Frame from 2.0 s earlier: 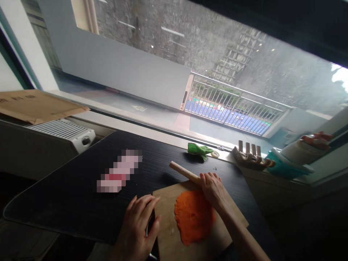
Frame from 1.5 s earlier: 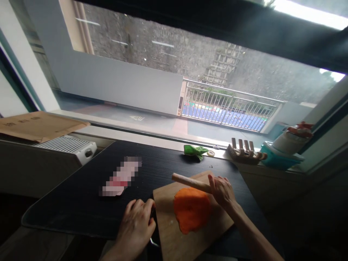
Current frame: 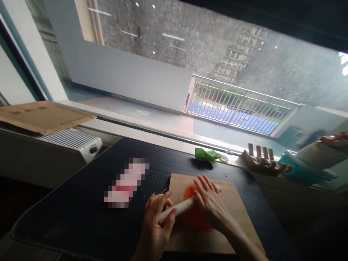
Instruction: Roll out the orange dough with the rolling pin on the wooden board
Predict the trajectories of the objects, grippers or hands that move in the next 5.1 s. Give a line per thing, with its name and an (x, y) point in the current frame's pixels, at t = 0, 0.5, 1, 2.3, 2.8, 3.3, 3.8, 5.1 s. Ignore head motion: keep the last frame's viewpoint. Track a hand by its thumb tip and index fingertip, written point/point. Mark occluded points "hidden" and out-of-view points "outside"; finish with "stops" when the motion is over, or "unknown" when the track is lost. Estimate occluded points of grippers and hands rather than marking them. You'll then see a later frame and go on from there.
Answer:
wooden rolling pin: (190, 204) (189, 205) (190, 204) (209, 197) (198, 203) (198, 206) (196, 209) (200, 200)
left hand: (173, 208)/(171, 192) (168, 205)/(166, 189) (165, 203)/(164, 187) (197, 177)/(196, 175) (194, 183)/(192, 178) (194, 185)/(190, 174) (190, 190)/(188, 178) (200, 177)/(194, 169)
right hand: (193, 187)/(192, 177) (192, 189)/(192, 177) (191, 191)/(193, 178) (226, 209)/(220, 203) (203, 225)/(210, 205) (201, 233)/(210, 209) (201, 235)/(204, 212) (205, 201)/(211, 186)

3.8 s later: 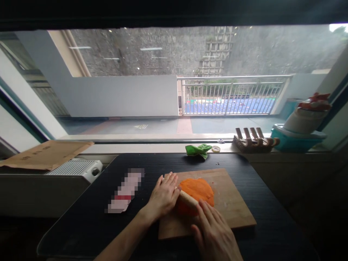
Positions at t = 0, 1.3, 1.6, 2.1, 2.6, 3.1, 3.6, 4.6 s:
wooden rolling pin: (189, 200) (193, 191) (186, 199) (186, 202) (189, 202) (194, 191) (198, 187) (194, 186)
left hand: (181, 185)/(180, 175) (191, 171)/(186, 166) (184, 181)/(180, 172) (182, 184)/(179, 173) (183, 184)/(180, 172) (192, 169)/(189, 161) (195, 165)/(193, 159) (189, 173)/(186, 166)
right hand: (193, 220)/(195, 201) (196, 191)/(201, 177) (187, 212)/(192, 189) (187, 217)/(193, 194) (191, 215)/(196, 193) (201, 191)/(207, 179) (206, 184)/(211, 174) (206, 176)/(206, 169)

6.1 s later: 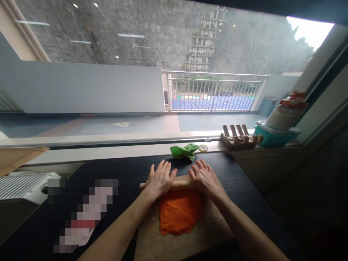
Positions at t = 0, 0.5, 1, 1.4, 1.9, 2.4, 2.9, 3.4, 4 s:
wooden rolling pin: (178, 185) (178, 183) (173, 199) (170, 220) (170, 223) (172, 223) (173, 221) (172, 227) (173, 215)
left hand: (175, 172)/(170, 166) (175, 169)/(171, 165) (163, 188)/(164, 181) (163, 206)/(162, 191) (161, 213)/(161, 193) (163, 221)/(163, 197) (166, 217)/(165, 195) (161, 226)/(164, 202) (162, 210)/(163, 192)
right hand: (191, 173)/(191, 172) (189, 172)/(191, 171) (186, 196)/(189, 188) (180, 231)/(184, 202) (183, 238)/(188, 209) (187, 239)/(191, 210) (187, 236)/(192, 207) (187, 254)/(190, 222) (183, 215)/(189, 195)

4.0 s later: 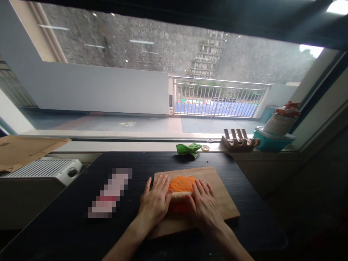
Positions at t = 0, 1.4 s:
left hand: (170, 193)/(170, 180) (160, 204)/(166, 192)
right hand: (187, 197)/(192, 183) (180, 177)/(182, 168)

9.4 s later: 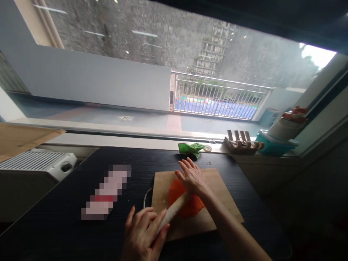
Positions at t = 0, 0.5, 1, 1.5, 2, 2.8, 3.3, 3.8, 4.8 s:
wooden rolling pin: (175, 208) (172, 209) (187, 223) (180, 216) (170, 201) (175, 204) (191, 188) (190, 204) (192, 191)
left hand: (164, 227)/(168, 213) (162, 226)/(165, 211) (172, 242)/(175, 226) (164, 240)/(169, 226) (155, 219)/(158, 207) (151, 225)/(159, 210) (185, 166)/(188, 165) (183, 180)/(181, 170) (183, 166)/(183, 160)
right hand: (178, 173)/(180, 163) (175, 169)/(176, 162) (195, 190)/(191, 179) (183, 182)/(182, 172) (171, 170)/(174, 159) (183, 179)/(183, 168) (208, 202)/(206, 192) (204, 225)/(199, 215) (205, 199)/(204, 193)

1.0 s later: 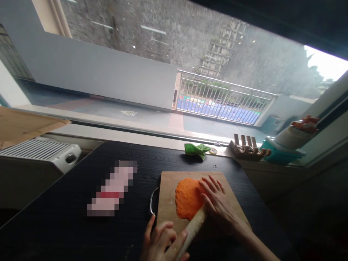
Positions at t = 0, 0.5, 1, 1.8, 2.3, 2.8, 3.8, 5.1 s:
wooden rolling pin: (194, 226) (187, 219) (177, 202) (182, 206) (197, 190) (196, 207) (199, 194) (217, 185)
left hand: (179, 245)/(184, 230) (171, 243)/(178, 229) (163, 221)/(166, 208) (158, 227)/(167, 211) (192, 167)/(194, 167) (190, 182)/(187, 171) (190, 167)/(190, 161) (183, 176)/(183, 183)
right hand: (202, 192)/(197, 181) (190, 184)/(188, 173) (178, 170)/(181, 159) (190, 180)/(190, 169) (214, 206)/(212, 196) (212, 230)/(207, 219) (212, 203)/(212, 196) (224, 198)/(224, 191)

